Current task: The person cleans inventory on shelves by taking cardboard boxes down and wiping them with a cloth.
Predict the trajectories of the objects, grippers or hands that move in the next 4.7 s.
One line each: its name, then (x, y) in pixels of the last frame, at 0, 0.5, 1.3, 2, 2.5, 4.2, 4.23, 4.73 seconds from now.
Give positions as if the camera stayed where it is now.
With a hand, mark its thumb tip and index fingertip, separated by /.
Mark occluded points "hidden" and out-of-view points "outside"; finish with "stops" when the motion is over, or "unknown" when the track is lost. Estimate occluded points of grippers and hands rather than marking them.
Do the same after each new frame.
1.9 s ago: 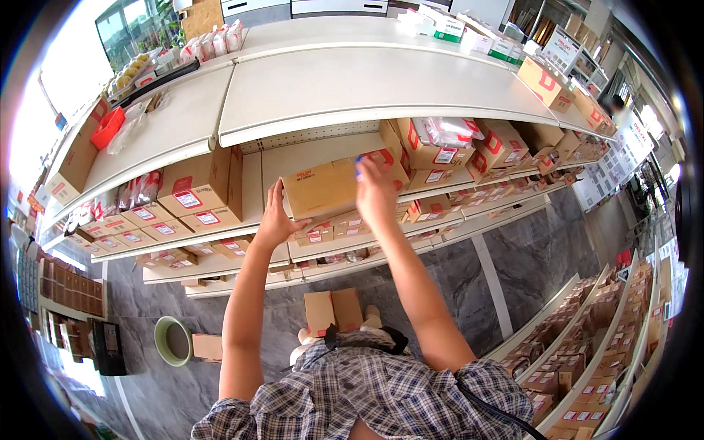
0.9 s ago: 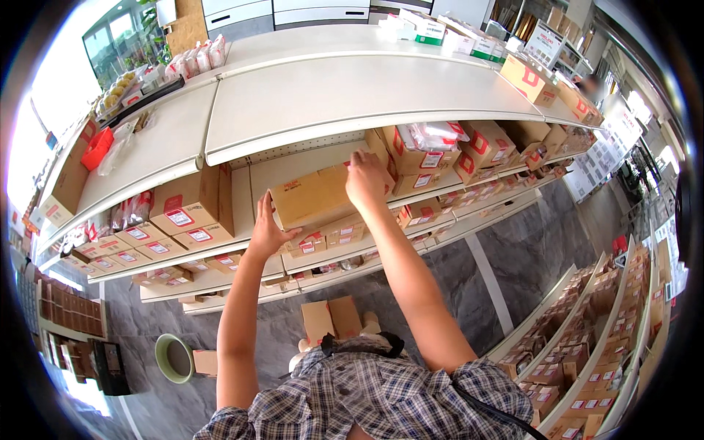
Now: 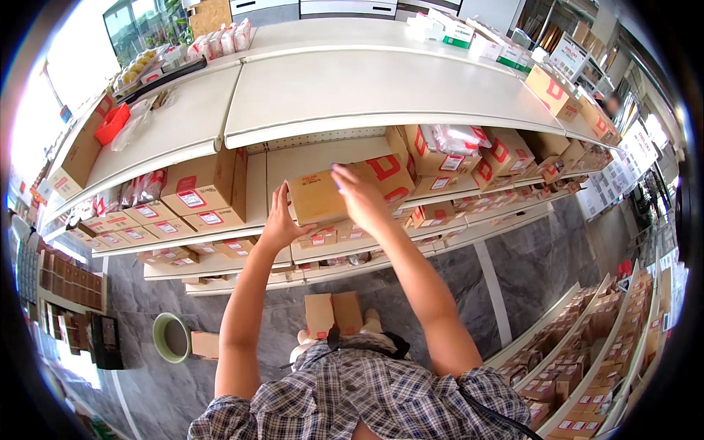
blue cloth: (337, 168) (373, 180) (397, 166) (424, 209) (405, 185) (397, 183) (401, 187) (381, 229)
closed cardboard box with red logos: (348, 190) (346, 189) (342, 191) (359, 185) (347, 178) (342, 177) (344, 178) (329, 201)
left hand: (316, 224)/(287, 179) (314, 222)/(286, 177) (384, 199)/(378, 157) (373, 213)/(366, 170) (340, 211)/(306, 166) (325, 210)/(291, 163) (326, 211)/(294, 164) (324, 248)/(277, 195)
right hand: (349, 184)/(341, 168) (373, 193)/(369, 177) (401, 170)/(400, 158) (423, 197)/(414, 181) (408, 176)/(405, 160) (400, 173)/(401, 162) (403, 177)/(402, 168) (385, 209)/(380, 186)

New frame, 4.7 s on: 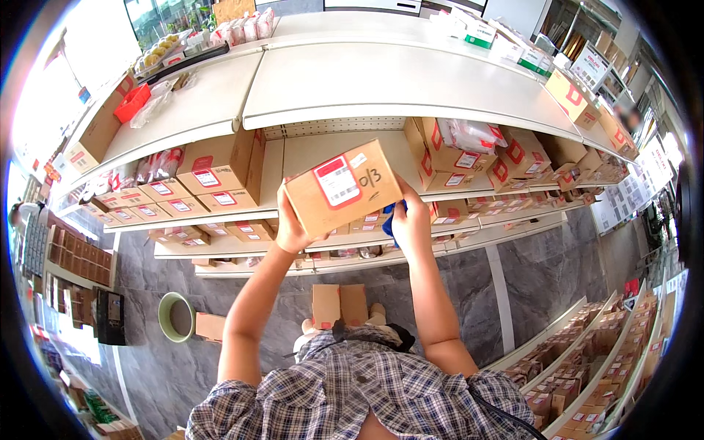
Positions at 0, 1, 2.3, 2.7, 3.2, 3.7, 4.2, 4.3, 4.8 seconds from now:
blue cloth: (392, 220) (389, 202) (397, 168) (301, 160) (317, 185) (322, 198) (310, 196) (348, 181) (316, 190)
closed cardboard box with red logos: (342, 188) (327, 172) (350, 189) stops
left hand: (334, 235)/(291, 180) (294, 202)/(271, 191) (317, 231)/(287, 213) (321, 220)/(295, 192) (324, 221)/(300, 195) stops
right hand: (397, 200)/(394, 176) (392, 187)/(389, 178) (396, 172)/(399, 162) (308, 163)/(303, 147) (328, 186)/(314, 180) (338, 204)/(320, 194) (324, 204)/(314, 191) (357, 194)/(350, 181) (325, 204)/(320, 190)

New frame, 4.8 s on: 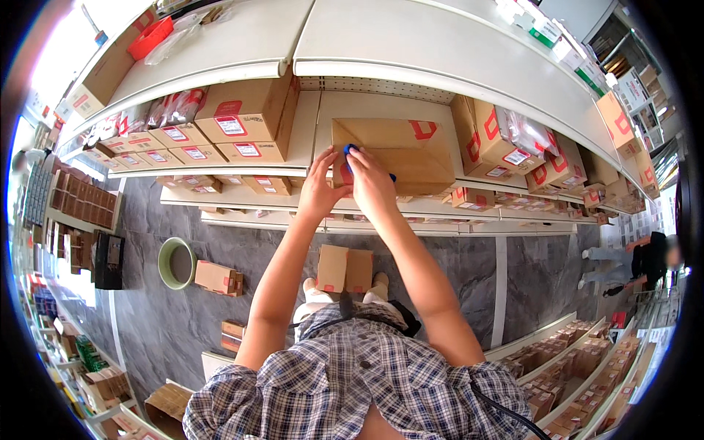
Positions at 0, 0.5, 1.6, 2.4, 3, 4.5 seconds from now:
blue cloth: (352, 154) (387, 156) (431, 133) (428, 145) (421, 137) (407, 121)
right hand: (360, 171)/(355, 155) (391, 175)/(388, 158) (438, 142)/(433, 130) (438, 154)/(429, 140) (421, 145)/(420, 136) (404, 137)/(396, 123)

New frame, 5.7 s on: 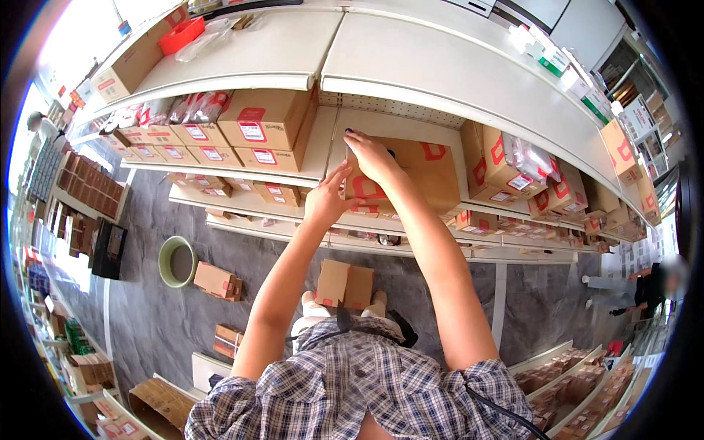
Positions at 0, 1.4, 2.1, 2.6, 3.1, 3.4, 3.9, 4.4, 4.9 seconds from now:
blue cloth: (351, 133) (403, 226) (444, 237) (440, 213) (440, 219) (430, 235) (394, 272) (395, 284) (405, 274)
closed cardboard box with red logos: (401, 175) (398, 174) (397, 176) (388, 181) (389, 182) (370, 210) (338, 295) (358, 313) (385, 298)
left hand: (361, 203)/(347, 169) (357, 200)/(326, 167) (343, 186)/(332, 178) (344, 174)/(329, 156) (345, 178)/(336, 168) (324, 220)/(307, 210) (314, 319)/(301, 320) (345, 337)/(339, 343) (380, 318)/(377, 323)
right hand: (356, 151)/(348, 138) (408, 204)/(406, 186) (448, 215)/(449, 189) (442, 186)/(445, 170) (434, 185)/(441, 186) (417, 201)/(427, 206) (368, 263)/(370, 255) (373, 282)/(368, 273) (388, 273)/(385, 269)

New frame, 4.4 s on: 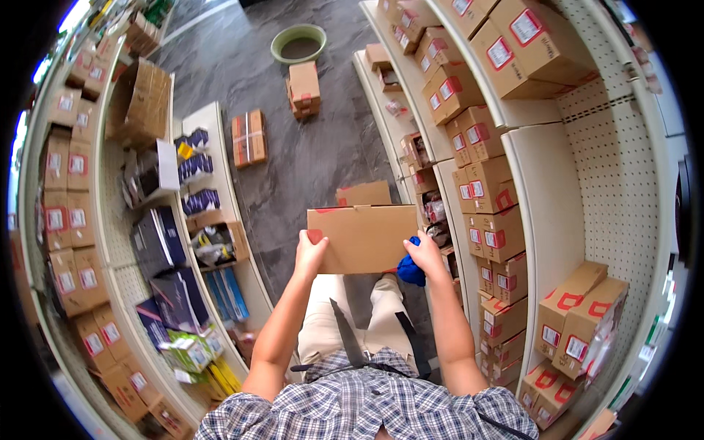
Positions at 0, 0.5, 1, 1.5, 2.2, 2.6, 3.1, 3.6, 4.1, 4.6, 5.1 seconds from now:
blue cloth: (410, 266) (411, 272) (400, 244) (394, 255) (458, 306) (520, 357) (539, 354) (533, 348) (511, 283) (476, 215) (526, 262)
closed cardboard box with red logos: (362, 239) (378, 261) (374, 237) (374, 231) stops
open cardboard box of plastic packets: (590, 328) (590, 328) (590, 328) (590, 328) (590, 328) (590, 328) (585, 331) (587, 311) (571, 240) (563, 222) (578, 228)
left hand: (326, 237)/(314, 233) (353, 265)/(345, 265) (355, 244)/(351, 239) (360, 247)/(353, 236) (428, 266)/(447, 249) (524, 299)/(546, 283) (599, 295)/(588, 278) (583, 253)/(584, 245) (533, 178)/(534, 186) (543, 138)/(545, 135) (538, 184)/(557, 176)
right hand: (405, 240)/(410, 231) (406, 254)/(407, 249) (397, 230)/(399, 226) (396, 243)/(398, 234) (472, 281)/(480, 265) (530, 353)/(557, 361) (558, 351)/(580, 353) (547, 341)/(577, 337) (524, 279)/(561, 272) (493, 215)/(535, 216) (554, 247)/(566, 243)

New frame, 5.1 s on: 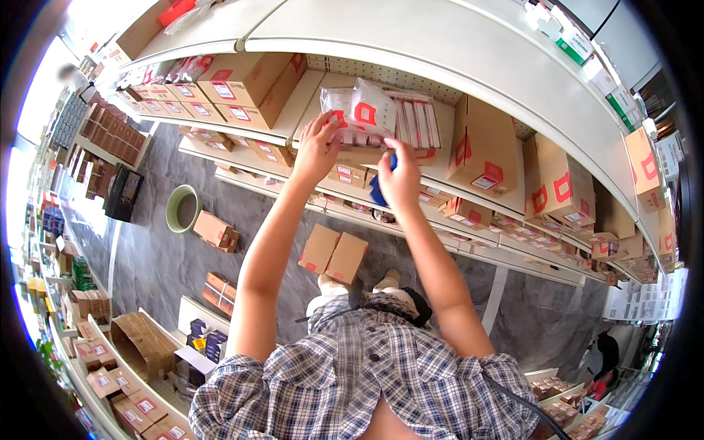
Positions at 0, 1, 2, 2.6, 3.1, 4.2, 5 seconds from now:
blue cloth: (381, 187) (368, 162) (330, 154) (381, 173) (325, 164) (358, 213) (361, 214)
left hand: (335, 141)/(338, 120) (327, 163)/(330, 134) (325, 161)/(329, 136) (309, 161)/(330, 136) (310, 163)/(327, 136) (360, 223)/(358, 199) (344, 221)/(345, 193)
right hand: (387, 154)/(389, 142) (369, 160)/(375, 151) (329, 162)/(338, 150) (395, 169)/(399, 159) (326, 170)/(328, 163) (358, 215)/(362, 193) (360, 226)/(370, 205)

